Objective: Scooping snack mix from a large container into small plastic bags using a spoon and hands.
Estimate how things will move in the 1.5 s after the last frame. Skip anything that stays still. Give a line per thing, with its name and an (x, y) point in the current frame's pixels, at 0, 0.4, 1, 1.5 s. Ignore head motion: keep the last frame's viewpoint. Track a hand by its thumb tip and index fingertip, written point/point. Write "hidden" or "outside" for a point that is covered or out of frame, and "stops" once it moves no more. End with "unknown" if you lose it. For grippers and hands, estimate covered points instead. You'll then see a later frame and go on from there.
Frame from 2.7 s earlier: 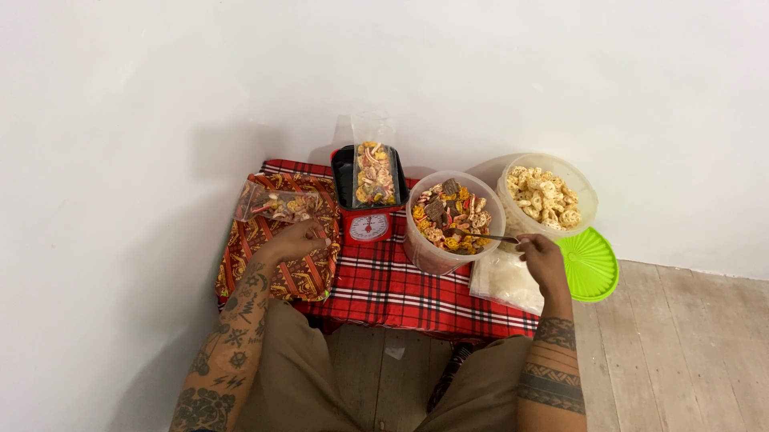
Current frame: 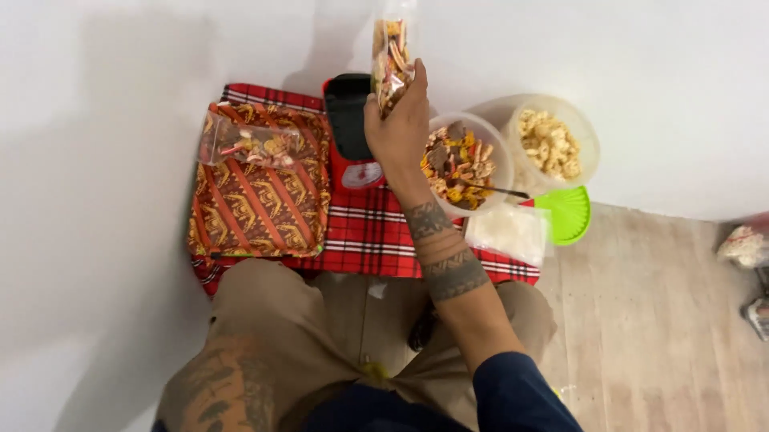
clear plastic bag of snack mix: (392, 58) (416, 123) (392, 176) (384, 182)
right hand: (373, 98)/(417, 61) (414, 163)/(455, 117) (408, 226)/(433, 185) (526, 195)/(546, 179)

